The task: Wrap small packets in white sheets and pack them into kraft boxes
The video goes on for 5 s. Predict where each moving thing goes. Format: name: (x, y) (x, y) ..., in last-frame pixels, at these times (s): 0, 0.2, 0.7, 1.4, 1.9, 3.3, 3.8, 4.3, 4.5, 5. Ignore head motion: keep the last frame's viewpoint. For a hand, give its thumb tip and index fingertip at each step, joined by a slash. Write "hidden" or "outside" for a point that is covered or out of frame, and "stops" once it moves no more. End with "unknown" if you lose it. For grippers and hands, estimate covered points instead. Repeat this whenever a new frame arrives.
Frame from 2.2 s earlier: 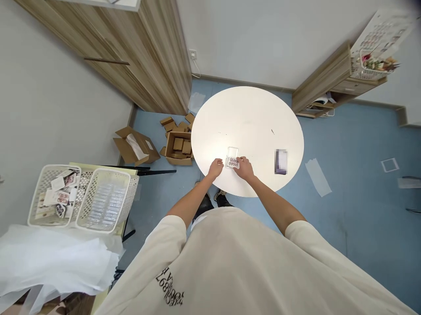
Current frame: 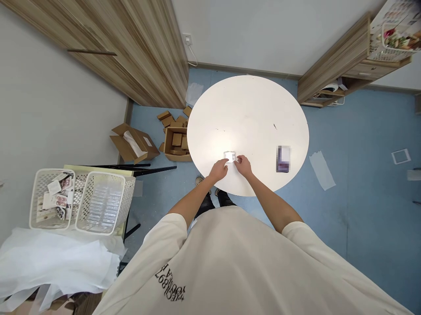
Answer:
white wrapping sheet: hidden hidden hidden hidden hidden (51, 266) (153, 209) (214, 168) (215, 157) (217, 151)
left hand: (227, 166)/(229, 160) (227, 169)/(230, 162) (226, 171)/(231, 163) (178, 181)/(177, 170) (117, 251)/(113, 238) (54, 271)/(32, 262) (146, 194)/(150, 190) (198, 151)/(204, 151) (203, 140)/(207, 141) (206, 149)/(213, 149)
right hand: (235, 161)/(237, 158) (234, 161)/(237, 159) (235, 164)/(234, 160) (194, 170)/(191, 168) (121, 237)/(119, 236) (59, 262)/(70, 252) (165, 191)/(167, 188) (234, 154)/(232, 153) (239, 148)/(237, 146) (239, 155)/(236, 152)

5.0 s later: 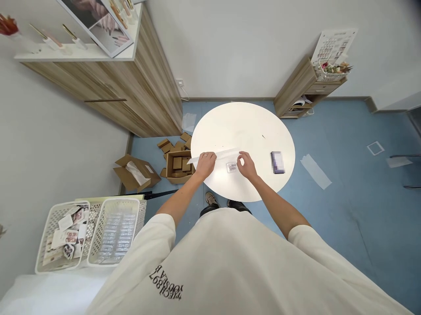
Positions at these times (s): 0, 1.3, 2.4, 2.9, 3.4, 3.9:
clear plastic case with printed nail card: (232, 166) (246, 162) (228, 162) (230, 159) stops
white wrapping sheet: (221, 161) (228, 161) (227, 160) (233, 160) stops
left hand: (212, 160)/(217, 160) (219, 174)/(222, 165) (229, 174)/(233, 165) (228, 168)/(230, 159) (227, 165)/(228, 156) (233, 169)/(231, 160)
right hand: (239, 161)/(237, 159) (244, 167)/(249, 158) (242, 163)/(235, 156) (242, 172)/(239, 166) (241, 170)/(238, 171) (239, 167)/(237, 167)

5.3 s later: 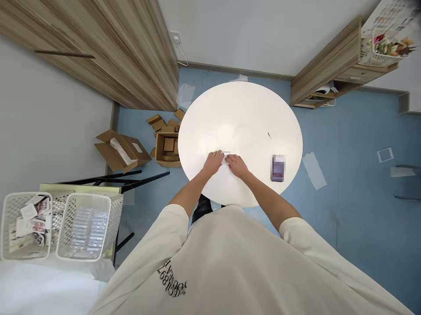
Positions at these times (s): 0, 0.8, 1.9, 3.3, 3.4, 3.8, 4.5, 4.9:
white wrapping sheet: (225, 156) (222, 158) (224, 162) (214, 163) (214, 162) (214, 162) (220, 159) (220, 159)
left hand: (220, 163)/(225, 156) (217, 165)/(222, 162) (219, 176)/(225, 168) (204, 170)/(203, 161) (204, 170)/(201, 162) (208, 170)/(205, 168) (221, 170)/(219, 165) (218, 172)/(221, 164)
right hand: (231, 164)/(225, 161) (227, 166)/(225, 164) (234, 165)/(239, 163) (227, 170)/(227, 162) (227, 171)/(227, 161) (225, 172)/(220, 165) (224, 168)/(219, 165) (226, 170)/(226, 165)

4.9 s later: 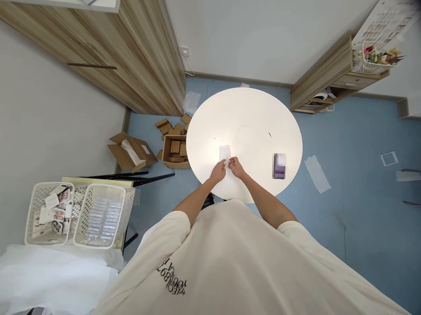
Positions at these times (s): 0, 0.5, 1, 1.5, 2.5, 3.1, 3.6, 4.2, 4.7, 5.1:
white wrapping sheet: (225, 156) (225, 155) (225, 156) (225, 157) (225, 152) (225, 151) (210, 143) stops
left hand: (223, 168)/(226, 161) (224, 172)/(228, 164) (223, 179)/(229, 167) (219, 178)/(227, 170) (222, 158)/(223, 155) (223, 162)/(221, 154) (208, 159)/(205, 152) (196, 163)/(198, 158) (195, 166)/(196, 160) (187, 194)/(186, 187)
right hand: (231, 166)/(230, 161) (230, 168)/(230, 162) (233, 172)/(225, 164) (232, 169)/(225, 165) (227, 158)/(226, 155) (227, 151)/(230, 146) (214, 143)/(216, 140) (210, 146)/(209, 143) (214, 161)/(211, 158) (205, 181)/(202, 179)

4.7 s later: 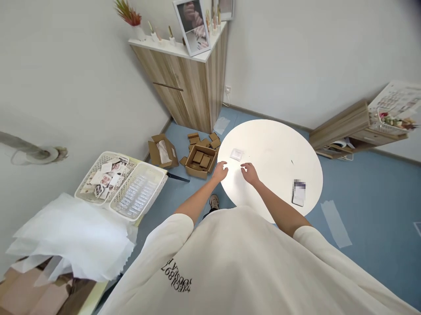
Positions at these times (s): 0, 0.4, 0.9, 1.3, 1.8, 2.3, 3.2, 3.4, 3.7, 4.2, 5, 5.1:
empty clear plastic case: hidden hidden hidden hidden hidden (143, 182) (226, 174) (244, 180) (255, 177) stops
left hand: (227, 168)/(227, 164) (217, 189)/(216, 183) (182, 200)/(183, 194) (152, 190)/(153, 184) (138, 189)/(140, 182) (138, 189)/(140, 182) (222, 175)/(224, 171) (238, 180)/(239, 174) (246, 185)/(246, 180) (250, 183)/(250, 174) (253, 182)/(254, 174) (253, 180)/(254, 173)
right hand: (243, 168)/(240, 166) (234, 182)/(230, 180) (201, 186)/(198, 186) (164, 179)/(162, 180) (145, 180)/(145, 179) (145, 175)/(147, 179) (231, 171)/(230, 170) (248, 177)/(247, 174) (258, 179)/(261, 178) (258, 184)/(256, 179) stops

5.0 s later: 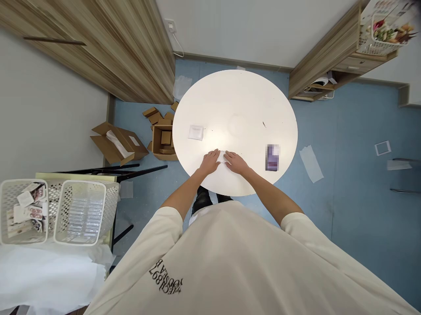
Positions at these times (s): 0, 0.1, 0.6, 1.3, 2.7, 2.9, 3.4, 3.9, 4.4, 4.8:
small white nail card: hidden hidden hidden hidden hidden hidden (30, 216) (39, 214) (16, 213) (44, 177)
left hand: (220, 162)/(222, 152) (221, 161)/(221, 151) (221, 157)/(220, 148) (218, 163)/(213, 146) (124, 184)/(119, 173) (87, 196)/(83, 186) (34, 225)/(28, 218) (45, 220)/(40, 216) (21, 221)/(11, 217) (43, 185)/(38, 176)
right hand: (226, 163)/(223, 156) (226, 162)/(223, 155) (226, 157)/(223, 152) (229, 143)/(229, 141) (127, 171)/(125, 169) (86, 186)/(87, 185) (30, 211)/(31, 212) (40, 211)/(43, 209) (15, 209)/(12, 203) (38, 176)/(45, 173)

